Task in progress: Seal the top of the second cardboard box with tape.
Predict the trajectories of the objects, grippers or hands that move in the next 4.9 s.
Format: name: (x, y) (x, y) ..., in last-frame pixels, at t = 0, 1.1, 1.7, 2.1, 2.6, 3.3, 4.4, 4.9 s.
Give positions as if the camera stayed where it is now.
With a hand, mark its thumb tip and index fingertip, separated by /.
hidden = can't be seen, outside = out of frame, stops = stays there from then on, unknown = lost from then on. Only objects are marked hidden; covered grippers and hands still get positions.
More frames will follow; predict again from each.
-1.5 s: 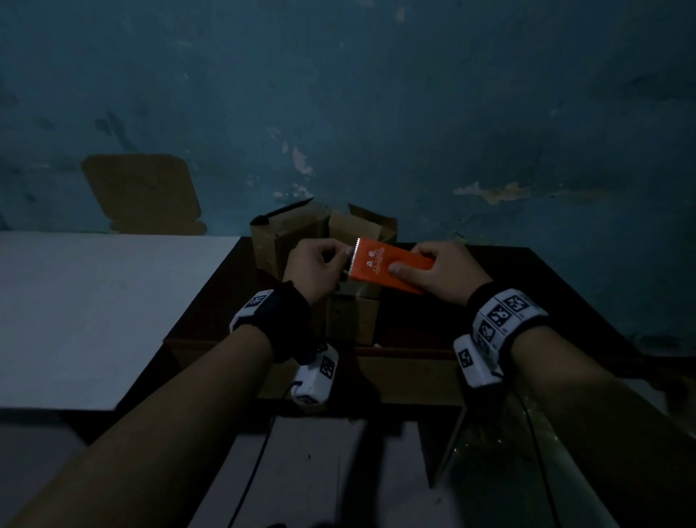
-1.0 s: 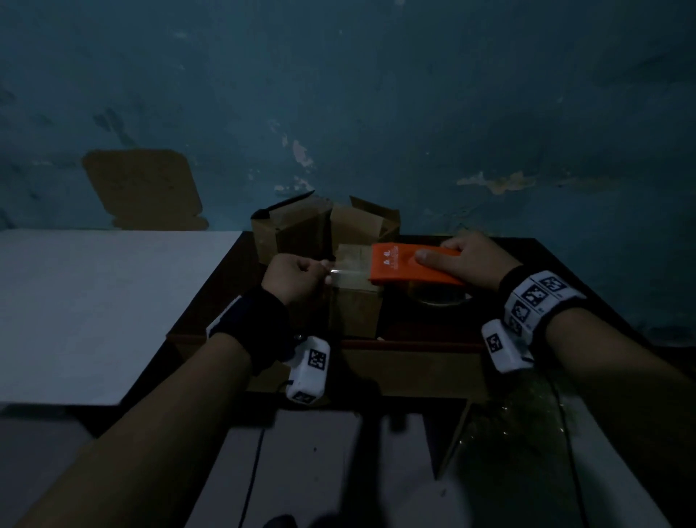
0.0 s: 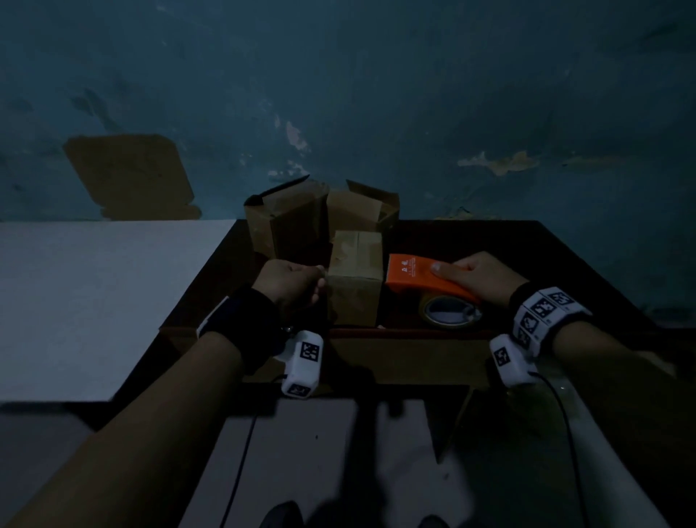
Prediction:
orange tape dispenser with tape roll: (432, 284) (416, 289) (404, 287) (397, 286) (404, 288) (416, 290) (396, 276) (416, 293)
small closed cardboard box: (356, 278) (356, 278) (338, 277) stops
left hand: (319, 269)/(327, 276) (319, 282)/(317, 284) (310, 252)/(321, 255) (333, 258)/(333, 244) (334, 259)/(334, 251) stops
right hand: (430, 262)/(435, 285) (413, 270)/(419, 294) (400, 268)/(404, 291) (391, 266)/(397, 285) (400, 272)/(410, 293) (409, 281)/(425, 294) (385, 270)/(416, 258) (401, 279)/(428, 294)

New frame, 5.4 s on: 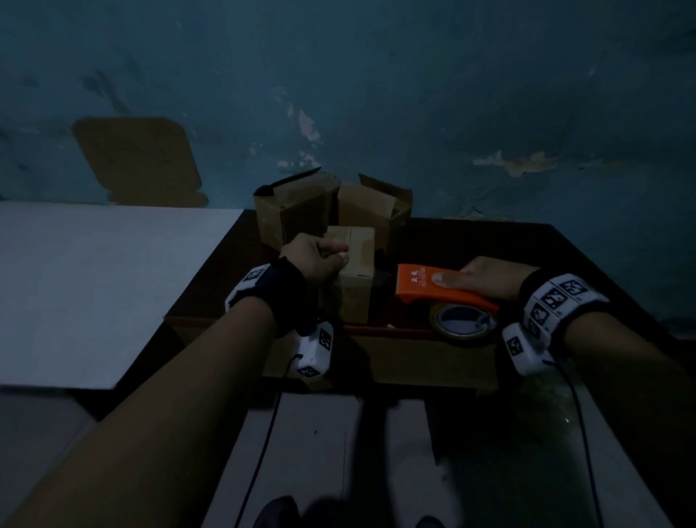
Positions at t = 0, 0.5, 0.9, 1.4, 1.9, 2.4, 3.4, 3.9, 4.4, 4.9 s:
orange tape dispenser with tape roll: (444, 295) (421, 286) (433, 286) (415, 261) (408, 276) (439, 272) stops
left hand: (346, 253)/(347, 247) (346, 253)/(348, 246) (344, 254)/(349, 249) (349, 249)/(350, 243) (322, 238)/(327, 225) (319, 273)/(329, 261) (329, 280)/(321, 273) stops
right hand: (432, 279)/(448, 298) (400, 274)/(432, 279) (431, 276)/(454, 267) (423, 263)/(432, 266) (417, 260)/(425, 254) (385, 277)/(381, 275) (364, 283)/(374, 266) (360, 285)/(373, 267) (366, 282)/(371, 266) (358, 285)/(372, 266)

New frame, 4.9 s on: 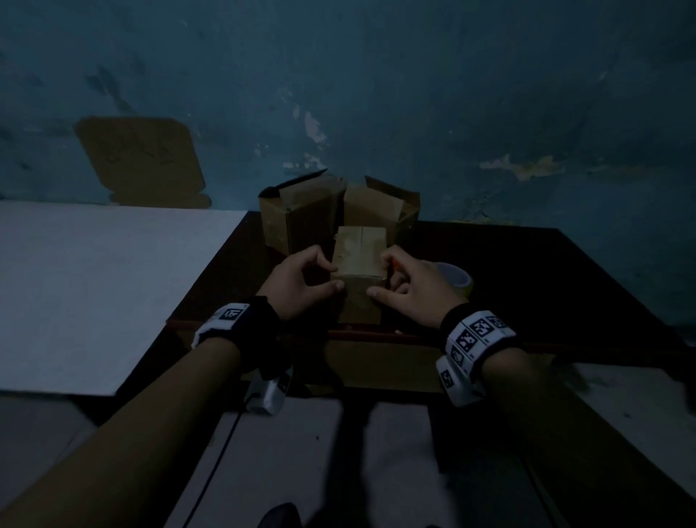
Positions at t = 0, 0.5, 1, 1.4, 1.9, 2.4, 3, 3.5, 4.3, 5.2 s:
left hand: (339, 284)/(331, 274) (352, 278)/(333, 271) (355, 277)/(333, 270) (356, 277)/(335, 269) (356, 279)/(340, 270) (357, 278)/(338, 266) (356, 279)/(338, 265) (355, 281)/(340, 265) (357, 280)/(345, 262) (353, 276)/(343, 257)
right hand: (368, 290)/(381, 271) (369, 276)/(381, 269) (366, 279)/(381, 270) (359, 275)/(380, 267) (359, 279)/(377, 272) (358, 279)/(379, 271) (356, 280)/(371, 266) (356, 279)/(372, 263) (358, 280)/(373, 267) (367, 259)/(386, 268)

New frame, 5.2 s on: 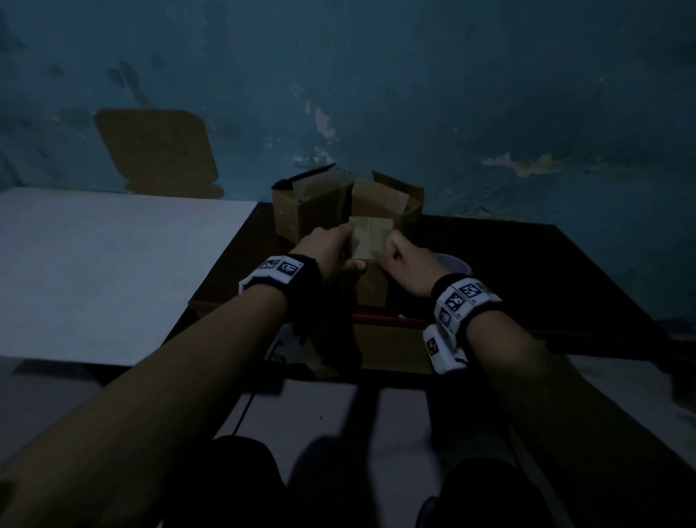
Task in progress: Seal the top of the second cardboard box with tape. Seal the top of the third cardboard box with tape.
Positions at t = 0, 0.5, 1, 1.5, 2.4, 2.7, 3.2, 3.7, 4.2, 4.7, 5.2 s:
orange tape dispenser with tape roll: (452, 263) (424, 264) (487, 262) (502, 258) (524, 273) (524, 273) (524, 273) (524, 273) (524, 273) (524, 273) (507, 260)
small closed cardboard box: (371, 259) (384, 256) (455, 253) (474, 241) (464, 235) stops
long cardboard box with torn patch: (311, 202) (311, 202) (311, 202) (311, 202) (318, 198) (315, 205) (315, 210) (344, 248) (379, 257) (390, 264) (397, 265)
small open cardboard box: (387, 200) (387, 200) (387, 200) (387, 200) (387, 200) (387, 200) (387, 200) (416, 202) (420, 208) stops
left hand: (362, 263)/(353, 246) (380, 262)/(379, 243) (452, 257)/(447, 239) (469, 243)/(465, 226) (321, 198)/(308, 168) (309, 218)/(295, 191) (304, 229)/(292, 204) (315, 263)/(309, 226) (367, 280)/(356, 229) (375, 282)/(365, 230) (382, 281)/(373, 229)
right hand: (375, 249)/(392, 257) (420, 279)/(431, 255) (483, 276)/(496, 256) (492, 271)/(512, 253) (396, 193)/(402, 185) (338, 202)/(344, 198) (337, 215)/(340, 210) (380, 228)/(380, 226) (404, 238)/(411, 235) (471, 219)/(473, 220) (500, 273)/(512, 254)

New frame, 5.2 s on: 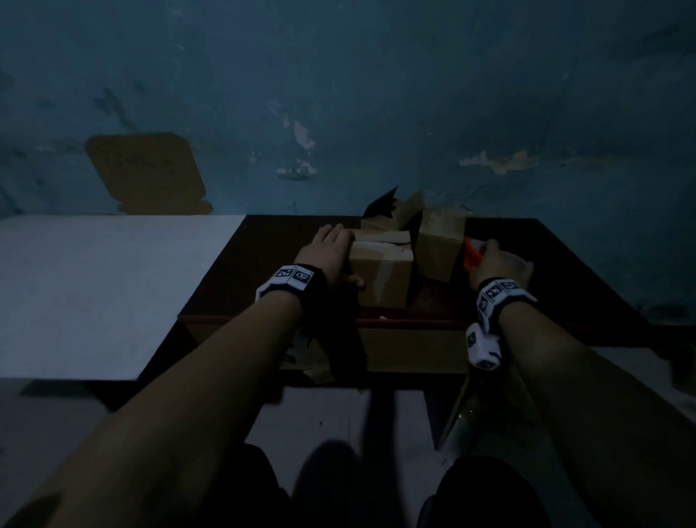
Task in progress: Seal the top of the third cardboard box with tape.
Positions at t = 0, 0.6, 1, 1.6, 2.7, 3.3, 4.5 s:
orange tape dispenser with tape roll: (484, 256) (458, 185) (355, 214) (355, 215) (356, 220) stops
long cardboard box with torn patch: (374, 268) (363, 268) (358, 278) (343, 274) (343, 274) (343, 274) (349, 272)
left hand: (359, 284)/(349, 235) (350, 285)/(353, 229) (351, 275)/(341, 240) (299, 205)/(311, 226) (286, 222)/(288, 246) (290, 245)/(296, 263) (296, 226)/(314, 238)
right hand: (475, 269)/(487, 250) (483, 177)/(476, 170) (356, 183)/(357, 193) (353, 181)/(351, 194) (352, 190)/(368, 205) stops

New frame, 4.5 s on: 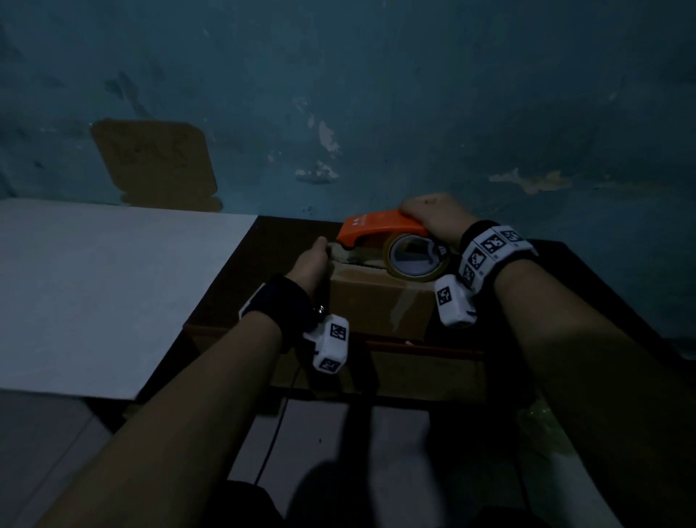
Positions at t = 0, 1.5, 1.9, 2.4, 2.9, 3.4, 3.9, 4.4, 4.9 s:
orange tape dispenser with tape roll: (394, 237) (380, 239) (393, 239) (459, 266) (463, 269) (484, 277) (477, 285) (466, 289) (463, 288)
long cardboard box with torn patch: (381, 294) (363, 296) stops
left hand: (323, 238)/(343, 252) (322, 260)/(324, 259) (326, 237)/(319, 259) (328, 236)/(319, 257) (328, 237)/(320, 260) stops
right hand: (395, 204)/(410, 220) (378, 204)/(407, 218) (395, 205)/(425, 219) (462, 237)/(465, 254) (464, 241)/(469, 259) (486, 255)/(486, 266) (478, 271)/(480, 279) (453, 269)/(466, 281) (446, 270)/(441, 272)

